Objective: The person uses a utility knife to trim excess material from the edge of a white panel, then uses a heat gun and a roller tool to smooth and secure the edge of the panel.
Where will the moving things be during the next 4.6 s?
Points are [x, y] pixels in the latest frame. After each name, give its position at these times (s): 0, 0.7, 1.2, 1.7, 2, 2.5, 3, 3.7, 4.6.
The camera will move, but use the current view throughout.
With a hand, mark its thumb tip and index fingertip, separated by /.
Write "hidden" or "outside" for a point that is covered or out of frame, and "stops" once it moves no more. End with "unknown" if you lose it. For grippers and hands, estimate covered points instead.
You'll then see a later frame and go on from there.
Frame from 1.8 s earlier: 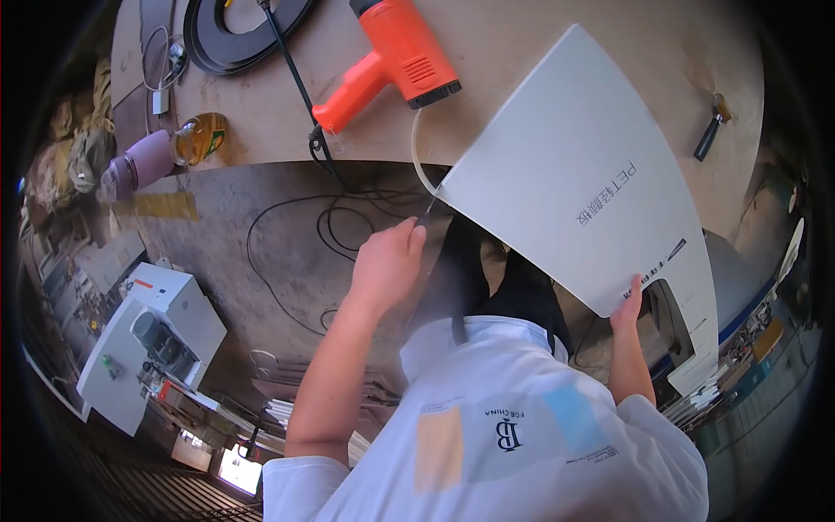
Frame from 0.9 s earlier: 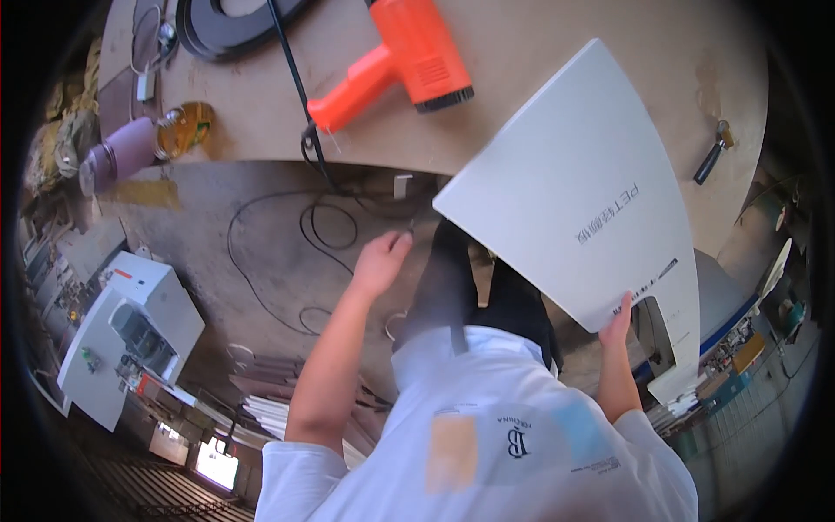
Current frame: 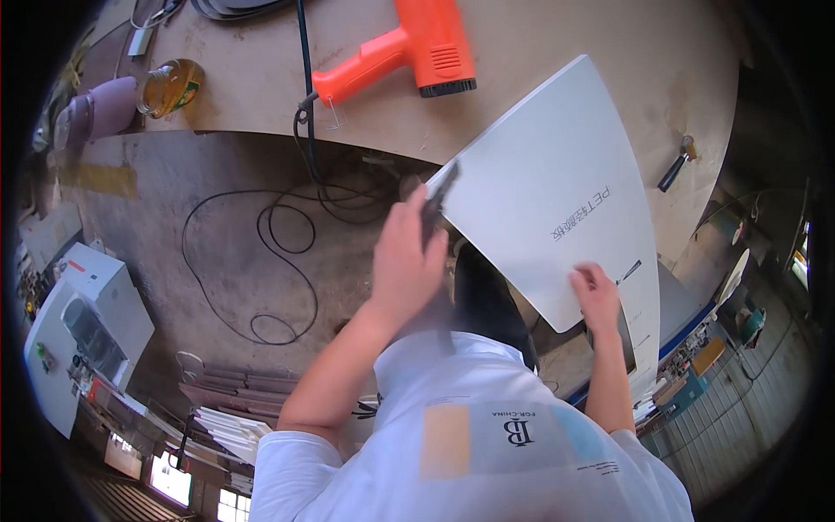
black utility knife: [437, 202] [595, 187] stops
orange heat gun: [428, 37] [401, 75] [348, 284] [362, 263] [364, 261] [364, 260] [365, 258] [350, 265] [428, 54]
left hand: [441, 235]/[427, 193] [374, 127]/[358, 72] [375, 303]/[373, 300] [390, 279]/[393, 278] [391, 280]/[393, 278] [389, 279]/[393, 276] [389, 281]/[394, 275] [383, 295]/[382, 278] [360, 82]/[394, 31]
right hand: [571, 274]/[577, 267] [594, 185]/[598, 193] [547, 177]/[552, 167] [517, 170]/[520, 163] [509, 166]/[512, 156] [501, 164]/[501, 151] [493, 159]/[487, 145] [469, 170]/[466, 153] [427, 188]/[433, 180]

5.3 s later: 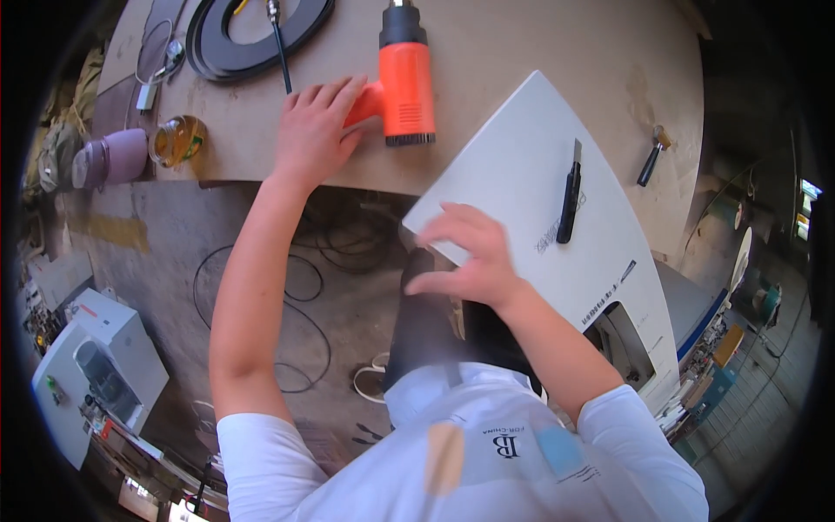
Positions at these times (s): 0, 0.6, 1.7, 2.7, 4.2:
black utility knife: [571, 196] [571, 196] [576, 199] [576, 219] [376, 222]
left hand: [356, 125]/[364, 77] [456, 253]/[421, 219] [432, 238]/[398, 206] [436, 227]/[420, 194] [380, 236]/[365, 252]
right hand: [418, 258]/[430, 238] [576, 194]/[589, 194] [567, 198]/[577, 194] [555, 194]/[569, 185] [572, 213]/[596, 190]

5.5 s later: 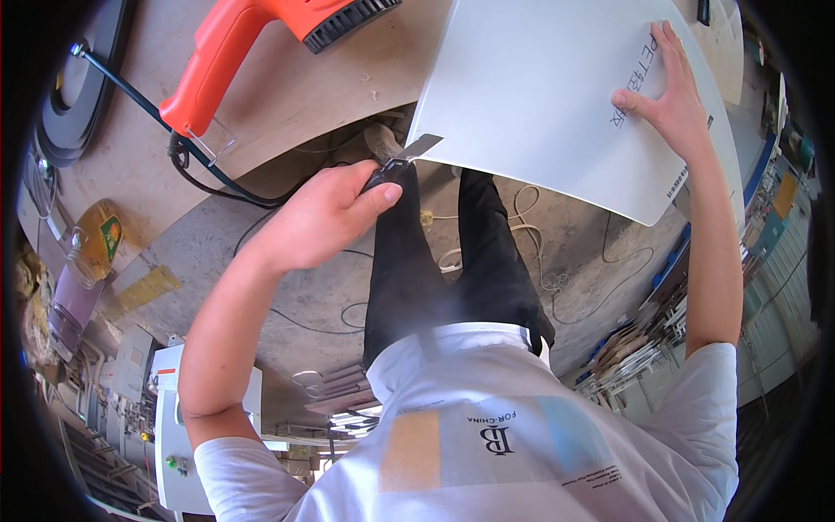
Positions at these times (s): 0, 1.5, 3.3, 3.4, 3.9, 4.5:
black utility knife: [393, 168] [479, 185] [588, 211] [589, 211] [600, 217] [611, 216]
thin curled white trim strip: hidden [496, 202] [590, 227] [591, 227] [610, 236] [633, 226]
left hand: [397, 189]/[367, 206] [484, 202]/[455, 215] [592, 224]/[574, 232] [593, 225]/[575, 232] [603, 227]/[584, 235] [614, 229]/[595, 236]

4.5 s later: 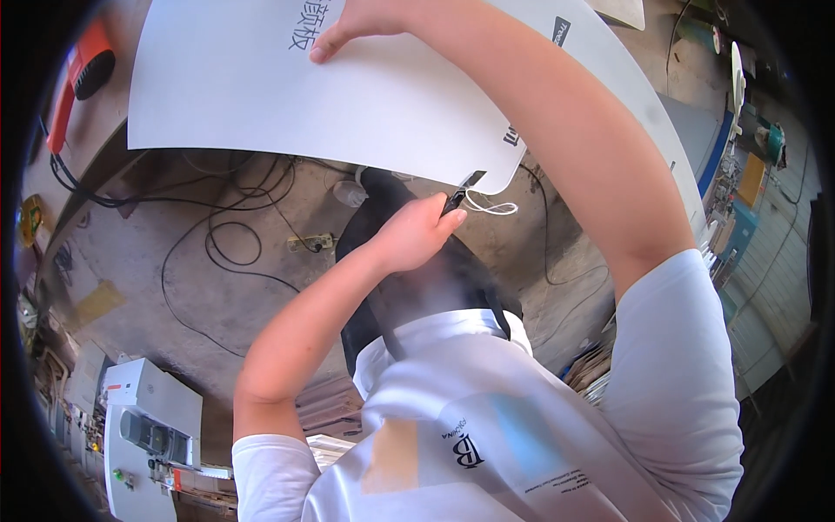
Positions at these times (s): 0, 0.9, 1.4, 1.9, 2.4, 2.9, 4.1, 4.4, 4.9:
white PET panel: [365, 63] [365, 63] [365, 63] [365, 63] [365, 63] [365, 63] [412, 79] [412, 80] [421, 80]
black utility knife: [457, 198] [488, 197] [473, 202] [486, 195] [489, 192] [499, 172] [516, 126] [518, 121] [524, 116]
thin curled white trim strip: [493, 207] [502, 194] [490, 197] [492, 197] [501, 201] [521, 185] [535, 141] [542, 138] [555, 129]
left hand: [461, 214]/[438, 228] [501, 208]/[495, 221] [490, 206]/[498, 215] [503, 202]/[508, 209] [508, 195]/[512, 205] [518, 175]/[522, 189] [534, 132]/[537, 149] [536, 127]/[540, 143] [541, 123]/[542, 142]
right hand: [329, 55]/outside [317, 48]/outside outside [624, 43]/[618, 45] [626, 43]/[619, 45] [626, 45]/[620, 47] [623, 51]/[617, 53] stops

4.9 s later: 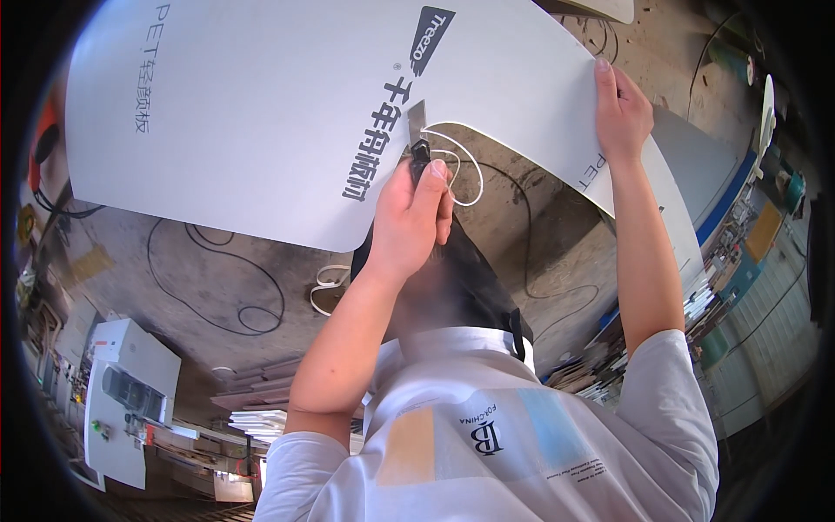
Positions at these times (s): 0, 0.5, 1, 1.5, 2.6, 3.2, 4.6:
white PET panel: [320, 104] [328, 102] [333, 102] [338, 99] [330, 93] stops
black utility knife: [420, 150] [433, 146] [445, 148] [501, 228] [441, 238] [423, 181] [425, 136]
thin curled white trim strip: [463, 167] [487, 170] [500, 184] [524, 233] [474, 227] [462, 248] hidden
left hand: [439, 160]/[445, 183] [452, 158]/[451, 182] [459, 162]/[454, 187] [500, 235]/[479, 238] [457, 250]/[455, 236] [436, 196]/[441, 194] [433, 163]/[435, 159]
right hand: [600, 61]/[598, 69] [598, 63]/[598, 67] [596, 63]/[594, 68] [592, 63]/[592, 68] [483, 229]/[479, 221] [460, 180]/[456, 185] [431, 131]/[420, 136]

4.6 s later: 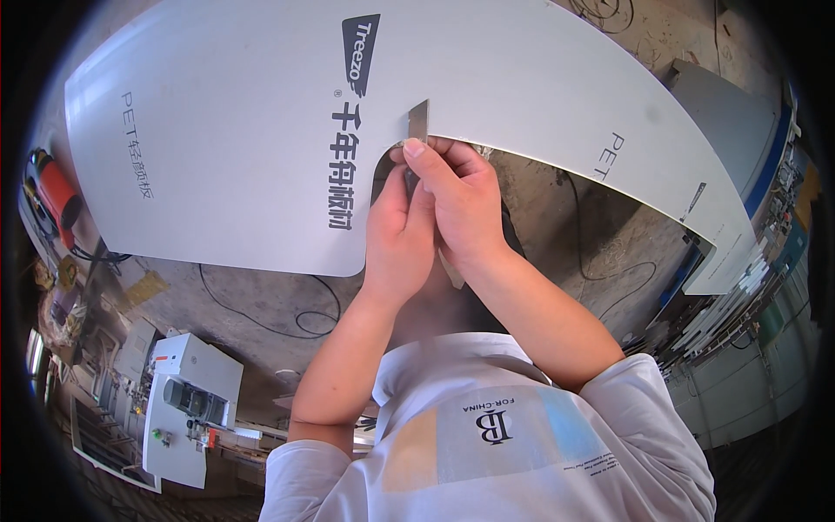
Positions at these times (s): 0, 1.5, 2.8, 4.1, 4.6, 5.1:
black utility knife: [414, 150] [416, 152] [419, 153] [428, 160] stops
left hand: [426, 178]/[434, 169] [428, 181]/[435, 168] [427, 180]/[431, 165] [434, 173]/[442, 185] [438, 176]/[433, 194] [443, 178]/[432, 196]
right hand: [414, 146]/[408, 151] [416, 147]/[411, 153] [422, 145]/[415, 148] [690, 128]/[696, 113] [691, 140]/[694, 132] unknown

